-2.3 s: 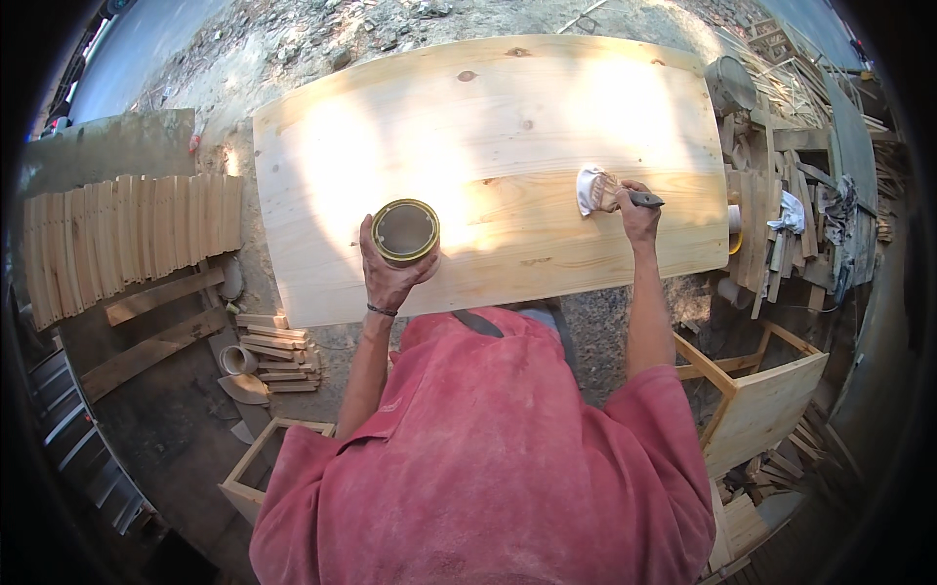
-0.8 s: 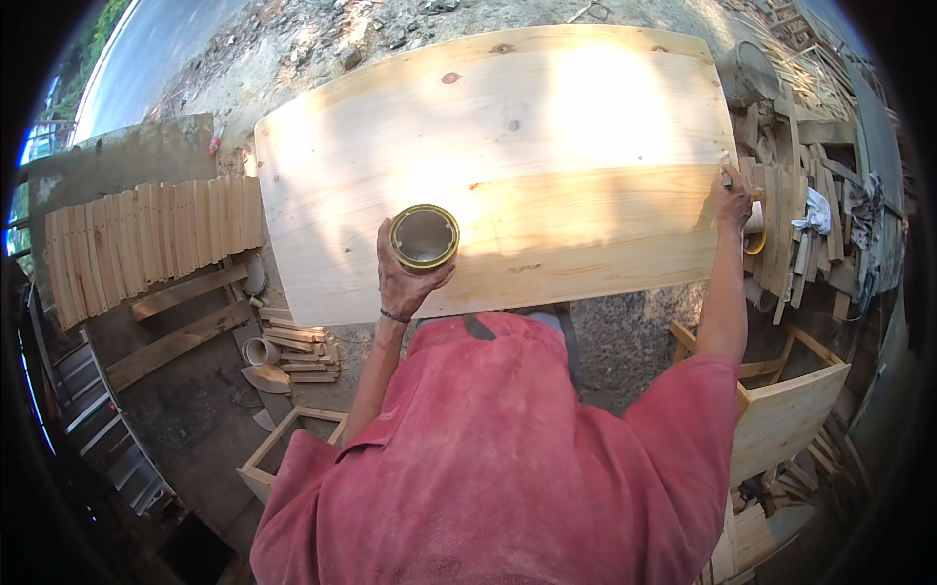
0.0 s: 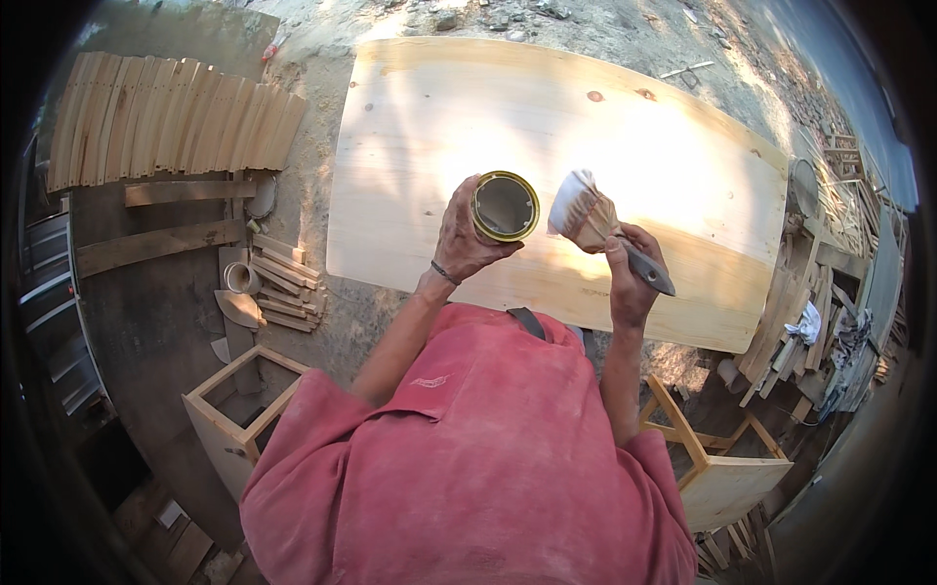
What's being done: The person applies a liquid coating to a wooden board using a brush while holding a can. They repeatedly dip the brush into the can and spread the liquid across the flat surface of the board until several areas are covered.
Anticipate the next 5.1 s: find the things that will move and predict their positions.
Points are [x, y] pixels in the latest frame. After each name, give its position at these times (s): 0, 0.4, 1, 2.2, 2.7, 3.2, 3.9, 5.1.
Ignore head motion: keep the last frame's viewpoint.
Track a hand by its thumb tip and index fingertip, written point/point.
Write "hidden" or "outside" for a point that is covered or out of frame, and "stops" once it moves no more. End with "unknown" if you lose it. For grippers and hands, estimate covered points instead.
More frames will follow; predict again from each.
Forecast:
open metal can with gold rim: [504, 206] [475, 211] [493, 197] [523, 234] [510, 232] [479, 205] [458, 208] [538, 233]
paintbrush wrapped in white cloth: [603, 228] [527, 226] [504, 218] [524, 251] [555, 257] [625, 224] [596, 203] [753, 236]
left hand: [518, 248]/[477, 176] [505, 242]/[455, 185] [505, 243]/[463, 181] [522, 274]/[508, 220] [517, 272]/[512, 206] [493, 238]/[450, 175] [481, 243]/[421, 183] [557, 264]/[496, 202]
right hand: [609, 241]/[621, 226] [528, 229]/[537, 216] [489, 213]/[502, 204] [514, 243]/[527, 244] [567, 252]/[569, 251] [640, 228]/[641, 226] [603, 200]/[606, 195] [750, 241]/[753, 232]

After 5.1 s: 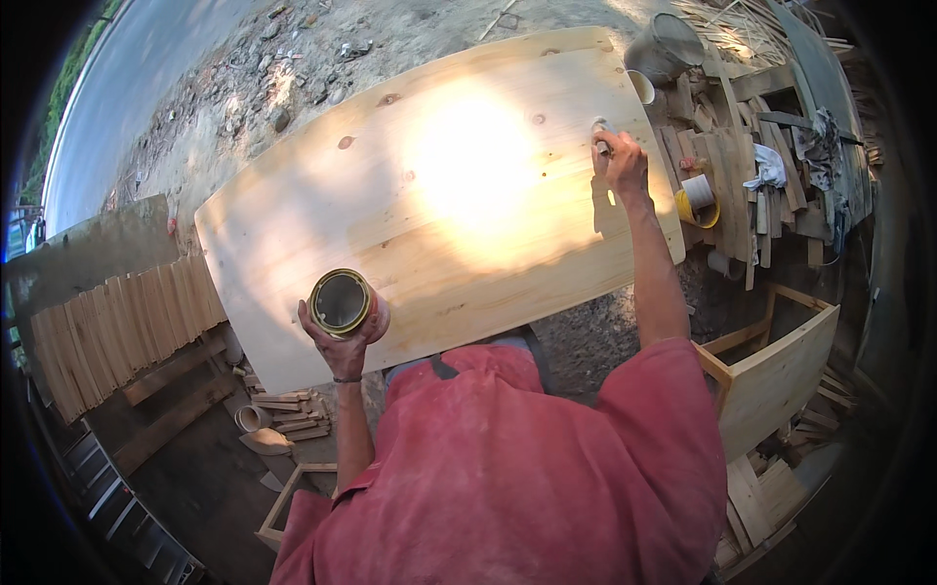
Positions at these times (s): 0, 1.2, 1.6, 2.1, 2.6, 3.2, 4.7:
open metal can with gold rim: [346, 303] [281, 299] [291, 296] [318, 302] [283, 299] [300, 292] [345, 271]
paintbrush wrapped in white cloth: [602, 140] [368, 219] [569, 150] [606, 122] [331, 231] [524, 167] [360, 279]
left hand: [375, 319]/[302, 300] [305, 314]/[246, 297] [316, 309]/[253, 296] [350, 317]/[281, 301] [309, 312]/[247, 301] [330, 307]/[263, 293] [386, 303]/[323, 277]
right hand: [601, 148]/[598, 136] [365, 219]/[364, 209] [582, 144]/[586, 137] [599, 128]/[600, 115] [334, 247]/[327, 236] [522, 166]/[528, 158] [347, 282]/[351, 273]

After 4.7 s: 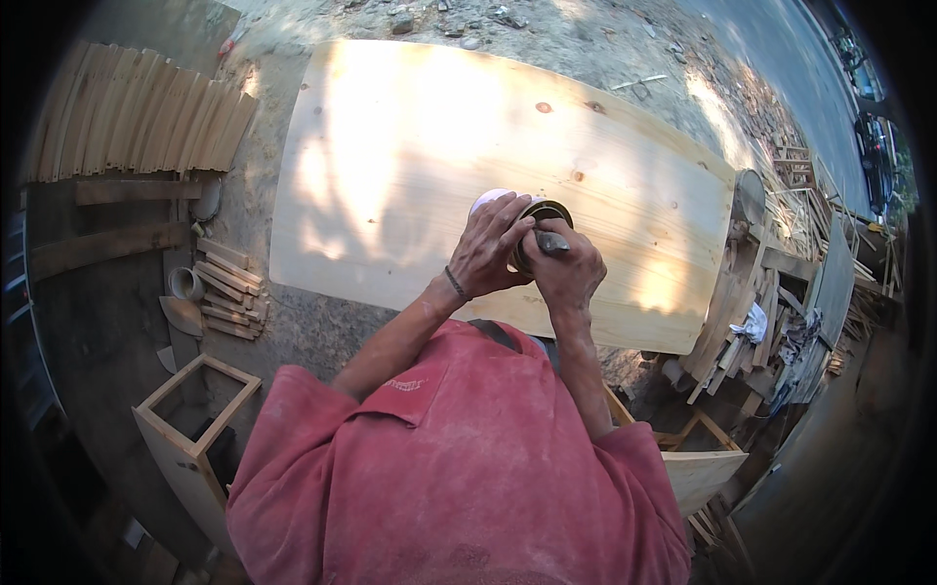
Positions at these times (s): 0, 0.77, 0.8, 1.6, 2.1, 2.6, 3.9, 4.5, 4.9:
open metal can with gold rim: [527, 221] [531, 223] [531, 224] [522, 218] [513, 219] [501, 228] stops
paintbrush wrapped in white cloth: [548, 238] [558, 241] [558, 242] [570, 241] [581, 236] [585, 230] [624, 244] [645, 209] [580, 168]
left hand: [532, 269]/[533, 216] [529, 263]/[533, 213] [530, 262]/[533, 212] [530, 261]/[523, 191] [513, 261]/[496, 186] [487, 271]/[481, 191] [540, 171]/[539, 170] [495, 210]/[485, 195] [483, 204]/[478, 193]
right hand: [531, 232]/[541, 228] [538, 233]/[547, 228] [539, 232]/[547, 228] [591, 238]/[592, 236] [612, 244]/[605, 239] [616, 242]/[608, 241] [651, 259]/[643, 251] [657, 210]/[659, 207] [567, 180]/[567, 166]

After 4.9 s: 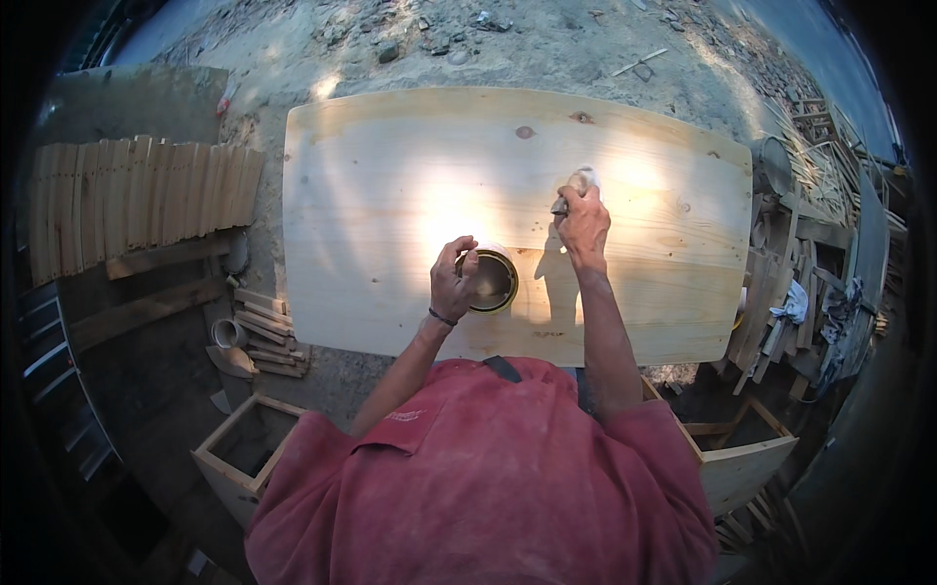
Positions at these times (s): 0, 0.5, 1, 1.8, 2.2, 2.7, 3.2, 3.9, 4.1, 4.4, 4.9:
paintbrush wrapped in white cloth: [575, 190] [679, 216] [759, 216] [606, 165] [740, 187] [653, 153] [592, 145] [718, 184] [658, 175] [539, 177] [651, 183]
left hand: [473, 254]/[469, 240] [467, 256]/[459, 237] [447, 247]/[444, 236] [455, 244]/[451, 236] [455, 243]/[449, 236] [458, 246]/[453, 240] [459, 242]/[453, 236] [460, 242]/[454, 236] [461, 243]/[456, 237] stops
right hand: [563, 207]/[560, 191] [690, 215]/[691, 210] [753, 221]/[757, 216] [618, 160]/[616, 157] [749, 183]/[755, 177] [632, 161]/[631, 154] [600, 142]/[599, 133] [709, 193]/[711, 183] [643, 186]/[643, 178] [535, 194]/[532, 185] [661, 177]/[666, 166]

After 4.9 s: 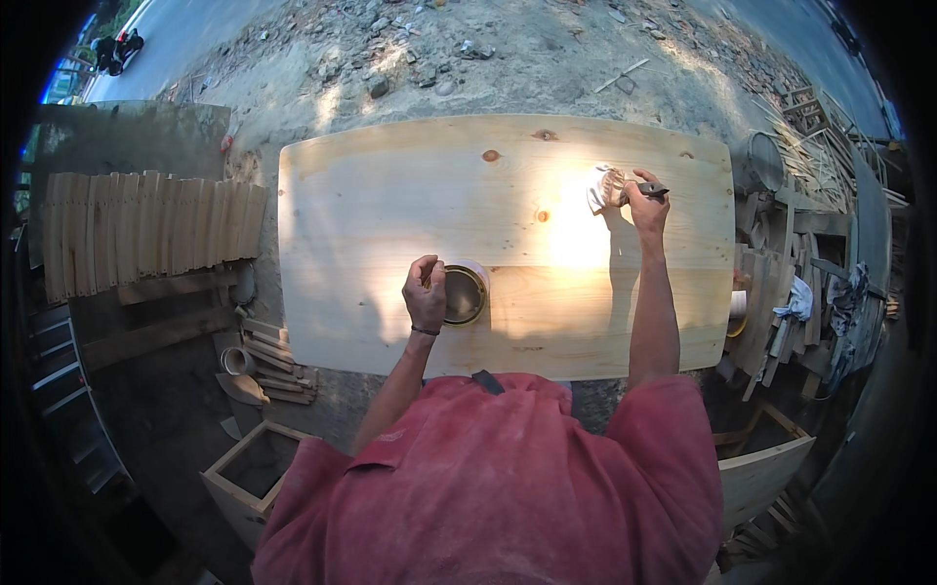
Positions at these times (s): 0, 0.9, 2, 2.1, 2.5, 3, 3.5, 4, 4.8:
paintbrush wrapped in white cloth: [619, 190] [600, 191] [571, 203] [587, 201] [549, 191] [539, 201] [554, 170] [533, 144] [477, 170]
right hand: [628, 184]/[633, 172] [611, 186]/[614, 180] [582, 202]/[583, 196] [597, 198]/[599, 193] [541, 211]/[542, 199] [550, 200]/[551, 196] [549, 183]/[545, 173] [543, 136]/[543, 135] [481, 158]/[482, 157]

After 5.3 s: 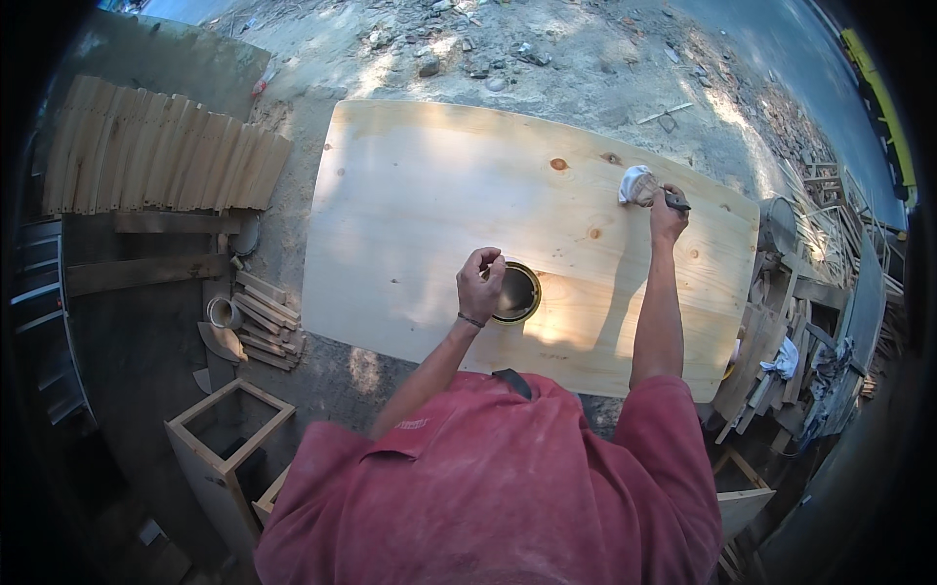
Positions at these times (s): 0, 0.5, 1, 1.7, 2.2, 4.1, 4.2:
open metal can with gold rim: [515, 291] [515, 291] [514, 298] [496, 335] [473, 386] [327, 343] [325, 342]
paintbrush wrapped in white cloth: [649, 190] [651, 329] [630, 330] [574, 349] [519, 406] [377, 375] [378, 375]
left hand: [500, 257]/[498, 251] [487, 252]/[495, 247] [499, 332]/[497, 266] [504, 353]/[481, 307] [495, 391]/[457, 377] [361, 356]/[309, 327] [359, 355]/[307, 326]
right hand: [659, 191]/[665, 186] [663, 327]/[669, 326] [636, 331]/[641, 328] [585, 377]/[601, 362] [521, 405]/[530, 398] [390, 386]/[404, 374] [395, 388]/[409, 375]

